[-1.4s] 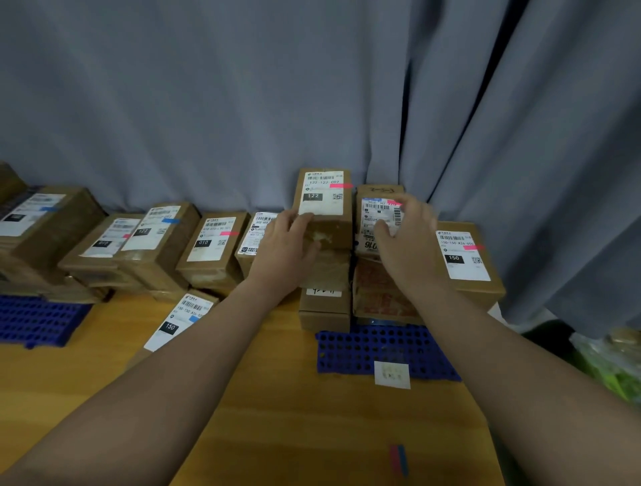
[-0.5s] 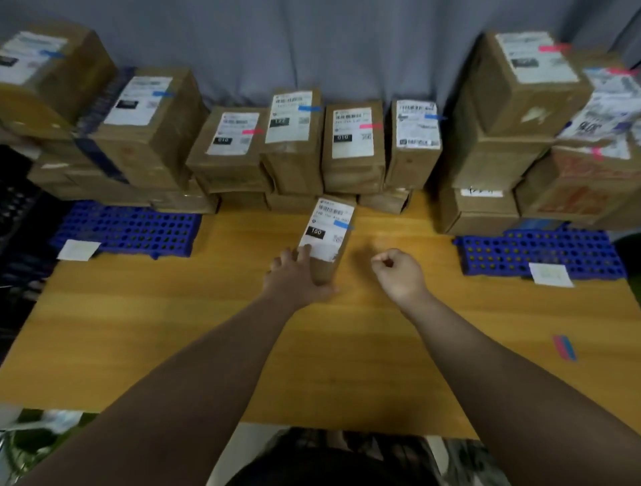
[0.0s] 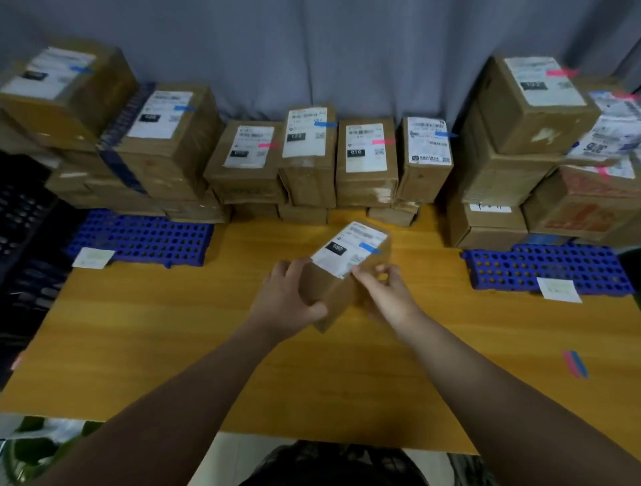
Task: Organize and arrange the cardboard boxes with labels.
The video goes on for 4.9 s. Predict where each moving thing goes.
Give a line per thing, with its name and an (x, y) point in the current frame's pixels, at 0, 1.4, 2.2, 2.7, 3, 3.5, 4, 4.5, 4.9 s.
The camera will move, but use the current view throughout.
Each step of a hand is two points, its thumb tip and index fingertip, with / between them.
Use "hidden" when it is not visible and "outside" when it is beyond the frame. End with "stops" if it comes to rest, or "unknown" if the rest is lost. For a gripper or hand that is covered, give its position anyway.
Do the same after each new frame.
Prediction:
narrow cardboard box, 150 label, blue tab: (344, 269) (141, 73) (125, 84) stops
cardboard box, 122 label, blue tab: (309, 150) (309, 150) (309, 150) (311, 137) (314, 125) (214, 152) (133, 227) (155, 227) (146, 229)
left hand: (326, 301)/(308, 255) (71, 96)/(77, 73) (128, 125)/(137, 109) (187, 184)/(195, 174) (204, 196)/(210, 185) (120, 174)/(118, 146) (51, 236)/(66, 224) (93, 223)/(93, 228) (90, 205)/(86, 192)
right hand: (354, 264)/(369, 268) (115, 88)/(149, 85) (231, 138)/(255, 125) (273, 162)/(315, 142) (285, 144)/(335, 113) (217, 212)/(240, 137) (137, 269)/(131, 203) (167, 240)/(155, 219) (167, 218)/(172, 198)

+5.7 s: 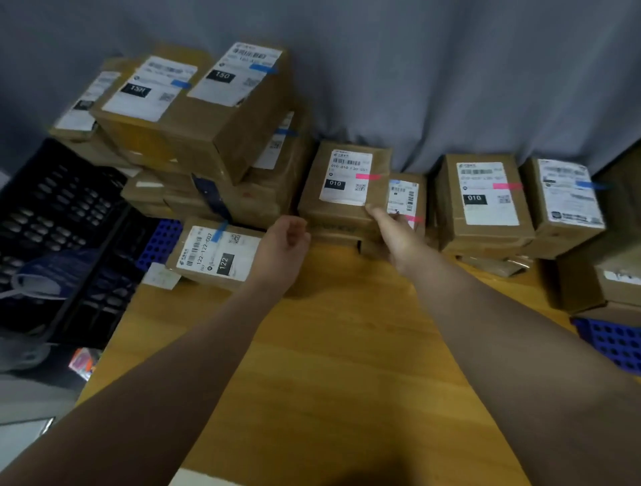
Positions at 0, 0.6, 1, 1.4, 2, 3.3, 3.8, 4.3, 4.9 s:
wide cardboard box, 010 label, pink tab: (347, 186) (390, 178) (518, 159) outside outside outside outside stops
small cardboard box, dense white label, blue tab: (564, 203) (564, 203) (564, 203) (564, 203) (564, 203) (564, 203) (564, 203) (564, 203) (566, 189)
left hand: (304, 230)/(305, 220) (338, 231)/(328, 218) (501, 261)/(470, 214) outside outside outside outside (528, 255)/(510, 223) (488, 238)/(476, 217)
right hand: (362, 198)/(376, 213) (436, 206)/(448, 208) (626, 241)/(619, 226) outside outside outside outside (557, 245)/(589, 216) (547, 211)/(600, 192)

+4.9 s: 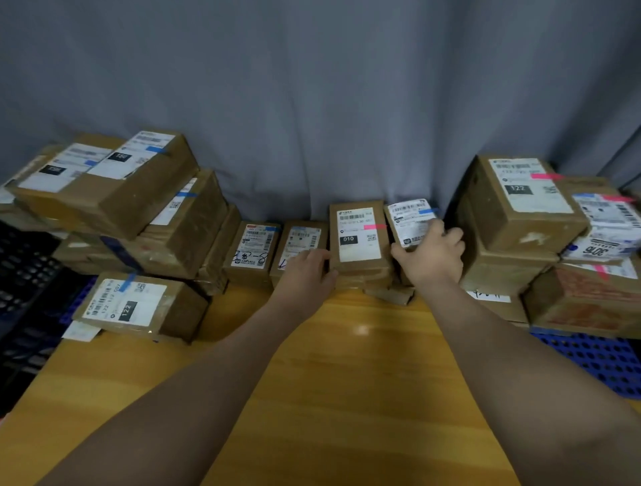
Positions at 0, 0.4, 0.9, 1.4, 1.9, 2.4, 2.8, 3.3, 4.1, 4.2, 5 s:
small cardboard box, dense white label, blue tab: (413, 225) (426, 186) (260, 195) (32, 133) (86, 133) (114, 139) (90, 126) (78, 132) stops
cardboard box, 010 label, pink tab: (360, 240) (360, 240) (360, 240) (360, 240) (360, 240) (360, 240) (360, 240) (360, 240) (358, 241) (357, 242) (583, 188)
left hand: (335, 269)/(332, 252) (357, 302)/(351, 284) (251, 263)/(206, 206) outside outside/(4, 132) outside/(15, 126) outside (258, 248)/(248, 227) (352, 253)/(331, 267) (350, 255)/(334, 265) (640, 258)/(591, 243)
right hand: (396, 244)/(434, 226) (406, 228)/(460, 190) (239, 280)/(306, 203) (41, 200)/(70, 137) (91, 196)/(99, 165) (85, 197)/(99, 170) (106, 187)/(114, 164) (334, 266)/(338, 244) (413, 294)/(415, 288) (413, 289)/(413, 286) outside

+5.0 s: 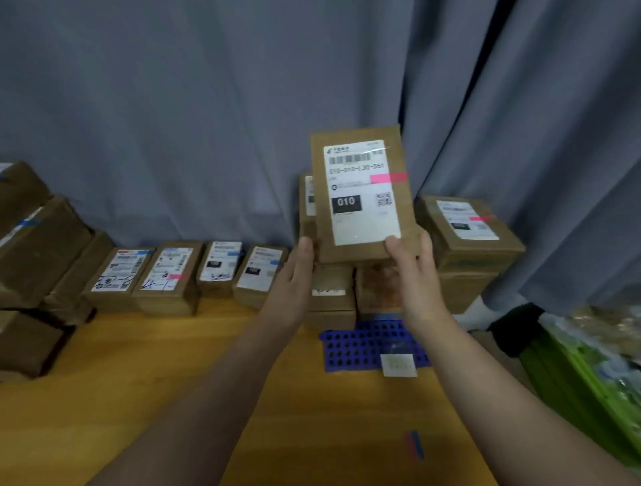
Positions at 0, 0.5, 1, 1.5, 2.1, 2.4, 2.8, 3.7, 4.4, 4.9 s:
cardboard box, 010 label, pink tab: (363, 194) (483, 191) (471, 195) (471, 200) stops
cardboard box, 150 label, blue tab: (260, 276) (260, 276) (260, 276) (260, 276) (260, 276) (259, 269) (269, 267) outside outside outside
left hand: (310, 236)/(325, 232) (407, 217)/(394, 217) (428, 218)/(418, 216) (389, 218)/(383, 211) (211, 296)/(212, 286) (190, 290)/(195, 283) (177, 290)/(183, 285) outside outside outside
right hand: (387, 239)/(397, 216) (540, 177)/(526, 197) (455, 205)/(481, 182) (426, 202)/(428, 180) (245, 297)/(252, 274) (227, 285)/(264, 263) (235, 286)/(270, 268) outside outside (35, 252)/(73, 227)

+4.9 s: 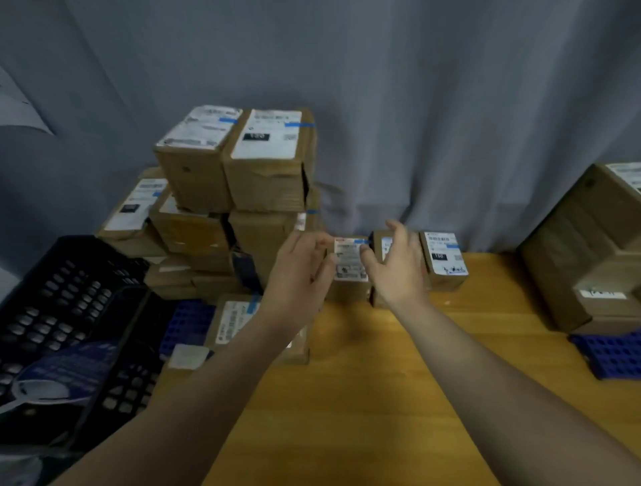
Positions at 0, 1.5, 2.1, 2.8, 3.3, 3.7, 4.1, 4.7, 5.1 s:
cardboard box, handwritten 4-1, pink tab: (389, 256) (634, 168) outside outside outside hidden hidden hidden hidden
small cardboard box, 150 label with handwriting: (444, 259) (444, 259) (444, 259) (444, 259) (444, 259) (443, 258) (446, 280) (297, 327) (248, 298)
left hand: (332, 251)/(333, 237) (553, 225)/(551, 210) outside outside (487, 286)/(458, 272) (444, 259)/(421, 263) (446, 284)/(420, 282) (276, 330)/(260, 320) (224, 298)/(209, 316)
right hand: (364, 245)/(389, 219) (631, 232)/outside outside outside (533, 274)/(527, 255) (466, 267)/(461, 267) (471, 286)/(482, 291) (336, 319)/(333, 312) (286, 305)/(301, 281)

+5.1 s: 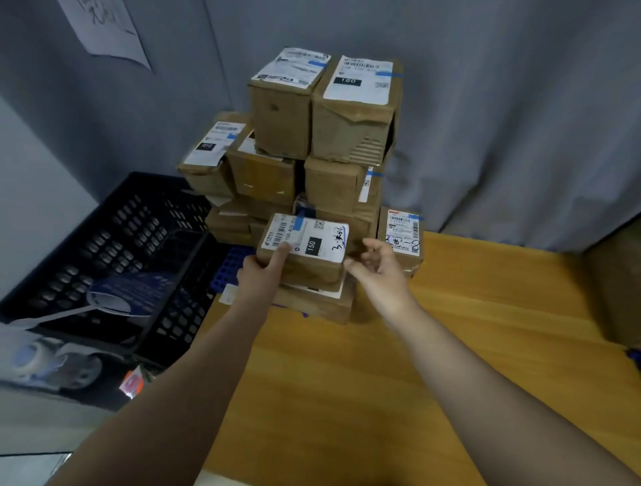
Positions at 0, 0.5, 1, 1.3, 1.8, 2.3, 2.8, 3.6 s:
small cardboard box, red logo and handwriting, blue tab: (402, 238) (402, 238) (402, 238) (403, 234) (423, 257) (501, 124) outside (213, 105)
left hand: (288, 241)/(267, 258) (304, 234)/(285, 212) (428, 265)/(412, 239) (431, 255)/(397, 229) (451, 286)/(411, 239) (542, 207)/(480, 104) (205, 40)/outside (226, 117)/(190, 83)
right hand: (346, 258)/(362, 238) (361, 261)/(371, 243) (461, 268)/(457, 264) (468, 269)/(463, 267) (469, 271)/(467, 272) (544, 159)/(564, 132) outside (249, 88)/(263, 65)

